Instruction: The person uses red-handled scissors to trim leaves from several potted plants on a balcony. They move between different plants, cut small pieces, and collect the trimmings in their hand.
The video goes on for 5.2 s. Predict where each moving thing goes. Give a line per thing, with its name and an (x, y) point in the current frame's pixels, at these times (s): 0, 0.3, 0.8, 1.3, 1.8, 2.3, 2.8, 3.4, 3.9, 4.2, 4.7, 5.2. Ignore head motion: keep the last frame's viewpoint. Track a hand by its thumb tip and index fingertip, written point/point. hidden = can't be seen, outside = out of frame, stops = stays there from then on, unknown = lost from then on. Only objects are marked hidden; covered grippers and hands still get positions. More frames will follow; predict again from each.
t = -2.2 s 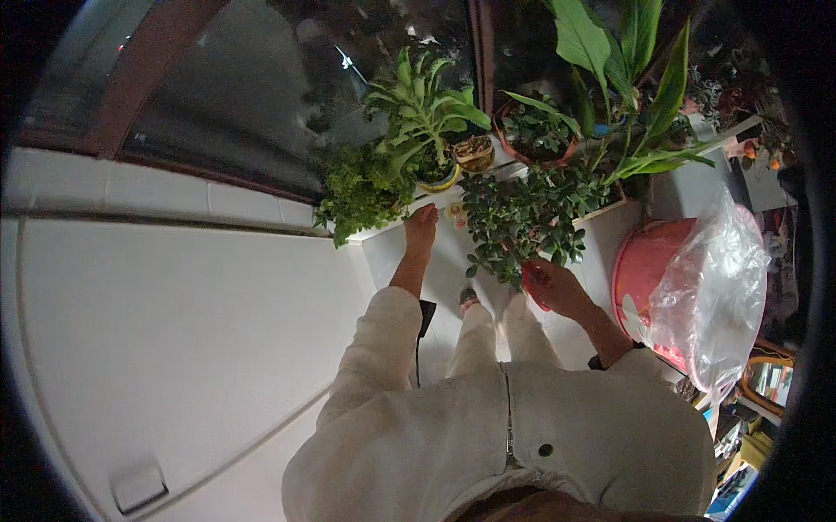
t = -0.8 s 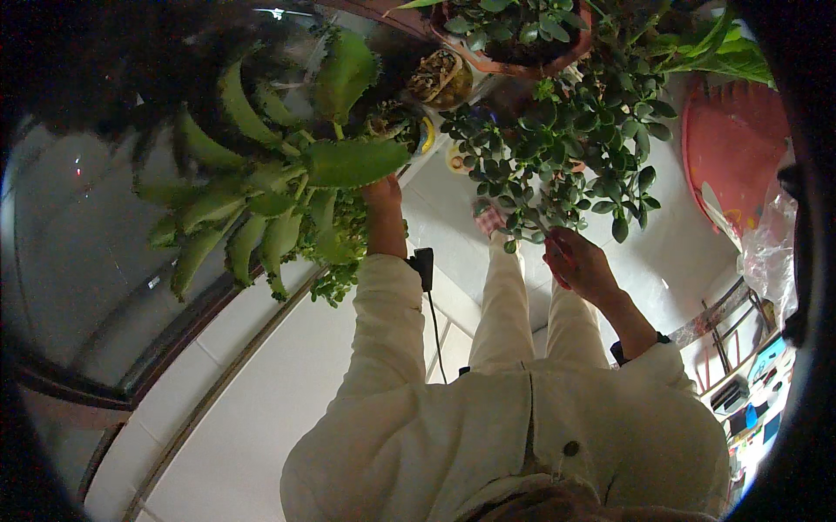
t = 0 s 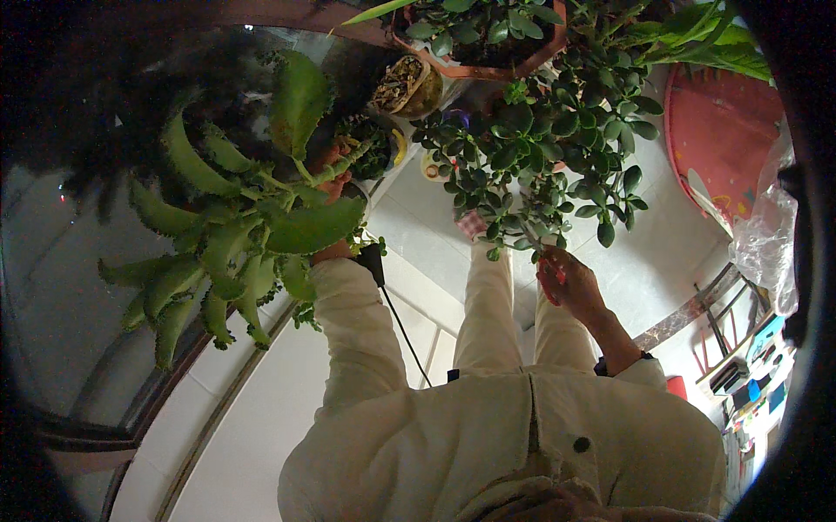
red-handled scissors: (550, 269) (548, 268) (540, 280) (512, 293) (456, 319) (410, 332) (384, 323) (392, 303) (380, 292) (387, 303) (410, 309) (428, 321)
bunch of dried leaf trimmings: hidden hidden hidden (427, 292) (374, 341) (322, 357) hidden hidden hidden hidden hidden hidden
left hand: (321, 164)/(323, 153) (310, 165)/(320, 150) (357, 174)/(357, 165) (406, 283)/(411, 293) (365, 335)/(369, 324) (304, 348)/(315, 348) (307, 309)/(309, 296) (306, 265)/(311, 277) (307, 267)/(308, 261) (307, 266)/(310, 261) (302, 281)/(307, 275) (363, 301)/(370, 308)
right hand: (546, 273)/(546, 259) (543, 273)/(546, 256) (536, 284)/(539, 260) (509, 298)/(509, 269) (457, 332)/(453, 307) (407, 344)/(402, 321) (381, 338)/(375, 311) (390, 317)/(385, 296) (378, 306)/(375, 286) (387, 316)/(381, 296) (403, 323)/(404, 297) (425, 338)/(425, 317)

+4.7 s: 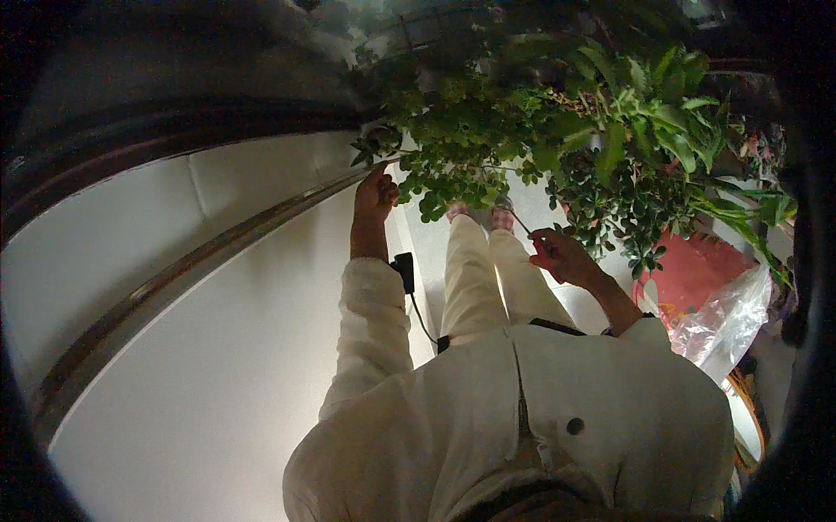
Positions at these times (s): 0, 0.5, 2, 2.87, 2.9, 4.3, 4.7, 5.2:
red-handled scissors: (541, 247) (542, 265) (553, 289) (547, 278) (547, 277) (555, 312) (572, 324) (628, 376)
left hand: (380, 164)/(387, 162) (433, 223)/(441, 233) (408, 169)/(411, 165) (414, 163)/(403, 162) (413, 164)/(401, 163) (412, 154)/(404, 157) (388, 176)/(387, 180) (636, 345)/(633, 346)
right hand: (529, 255)/(531, 235) (533, 278)/(536, 262) (544, 299)/(550, 283) (538, 289)/(545, 271) (538, 289)/(545, 271) (545, 320)/(555, 306) (564, 333)/(570, 321) (620, 383)/(628, 375)

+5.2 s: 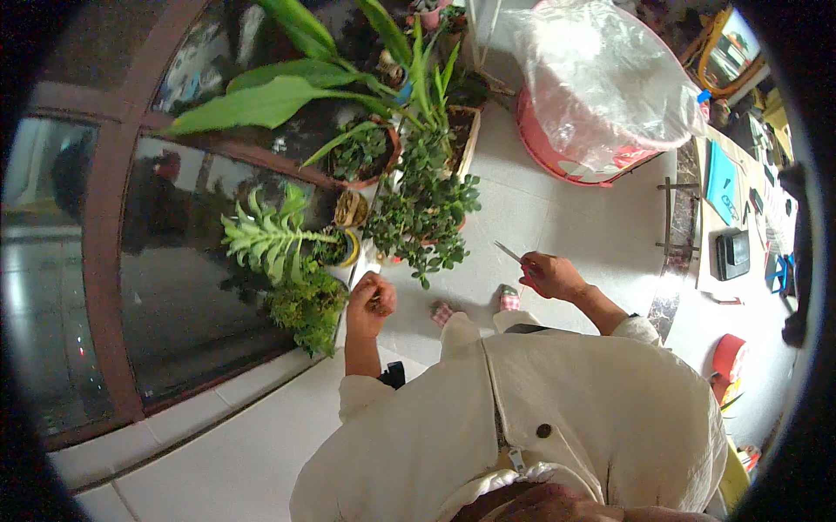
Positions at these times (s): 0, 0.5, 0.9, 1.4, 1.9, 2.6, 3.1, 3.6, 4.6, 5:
red-handled scissors: (525, 264) (581, 229) (598, 163) (611, 123) (600, 116) (611, 111) (702, 190) (706, 148) (693, 214) (696, 225)
bunch of dried leaf trimmings: (376, 300) (474, 195) (483, 149) (485, 140) (459, 121) hidden hidden hidden hidden hidden
small wooden folding table: (735, 215) (735, 215) (735, 215) (735, 215) (735, 215) (735, 215) (735, 215) (735, 215) (712, 219) (710, 221)
left hand: (371, 285)/(380, 285) (471, 169)/(481, 176) (478, 131)/(486, 134) (476, 128)/(480, 127) (449, 130)/(454, 132) (476, 117)/(476, 121) (567, 115)/(570, 122) (712, 146)/(708, 160) (697, 196)/(692, 211) (702, 207)/(695, 221)
right hand: (526, 277)/(526, 263) (578, 239)/(582, 230) (592, 163)/(594, 153) (603, 122)/(601, 115) (594, 114)/(593, 110) (608, 113)/(609, 106) (699, 189)/(700, 184) (706, 156)/(708, 148) (716, 294)/(702, 295) (710, 293)/(700, 291)

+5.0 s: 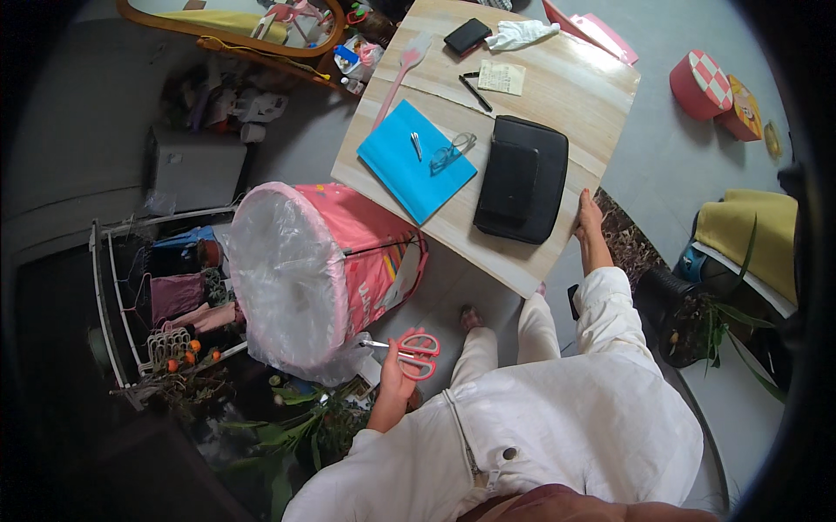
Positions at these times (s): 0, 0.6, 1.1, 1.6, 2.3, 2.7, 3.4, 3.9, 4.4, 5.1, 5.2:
red-handled scissors: (408, 352) (426, 353) (422, 347) (361, 346) (294, 351) (306, 351) (265, 258) (248, 247) (245, 196) (200, 196) (199, 204)
small wooden folding table: (490, 141) (539, 173) (561, 184) (554, 189) (325, 200) stops
left hand: (388, 339)/(412, 331) (406, 337)/(430, 330) (403, 328)/(428, 322) (340, 331)/(365, 322) (278, 349)/(288, 334) (294, 357)/(298, 338) (253, 273)/(262, 251) (237, 258)/(243, 237) (235, 210)/(243, 192) (193, 213)/(199, 199) (191, 217)/(199, 205)
right hand: (585, 188)/(579, 195) (642, 244)/(634, 246) (658, 260)/(648, 265) (672, 237)/(685, 242) (425, 164)/(437, 158) (373, 131)/(384, 127) (338, 86)/(341, 86) (170, 146)/(175, 149) (74, 181)/(72, 196) (86, 186)/(86, 197) (86, 193)/(87, 204)

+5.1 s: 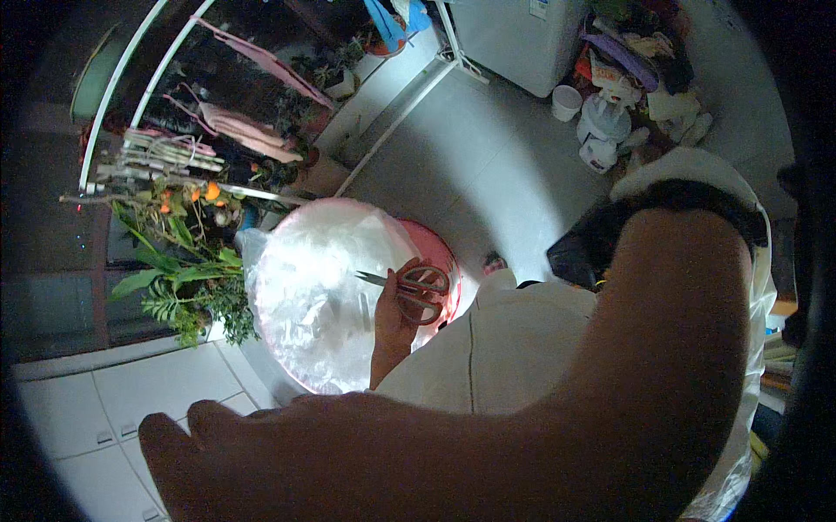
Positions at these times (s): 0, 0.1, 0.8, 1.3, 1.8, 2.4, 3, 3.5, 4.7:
red-handled scissors: (413, 291) (402, 271) (409, 184) (384, 168) (478, 196) (338, 132) (372, 139) (392, 172) (392, 177)
left hand: (384, 275)/(414, 263) (379, 253)/(408, 242) (381, 183)/(399, 168) (362, 173)/(376, 157) (454, 215)/(458, 193) (313, 146)/(329, 126) (359, 148)/(360, 133) (379, 180)/(380, 169) (379, 183)/(382, 173)
right hand: outside (275, 516)/(249, 493) (410, 87)/(416, 95) (394, 99)/(413, 99) (453, 87)/(461, 80) (493, 53)/(500, 53) (426, 102)/(428, 100) (378, 144)/(379, 145) (332, 83)/(324, 86)

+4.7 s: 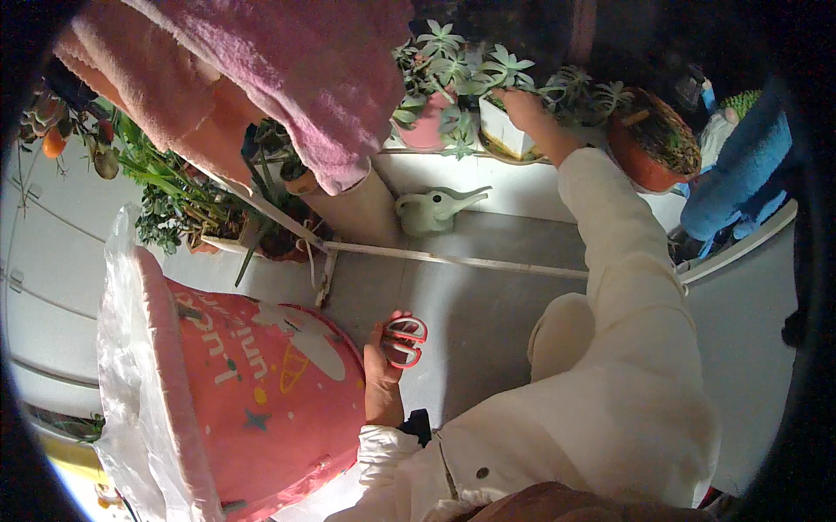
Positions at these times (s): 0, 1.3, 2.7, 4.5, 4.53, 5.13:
right hand: (509, 101)/(495, 89) (524, 105)/(519, 99) (504, 104)/(507, 98) (517, 103)/(522, 104) stops

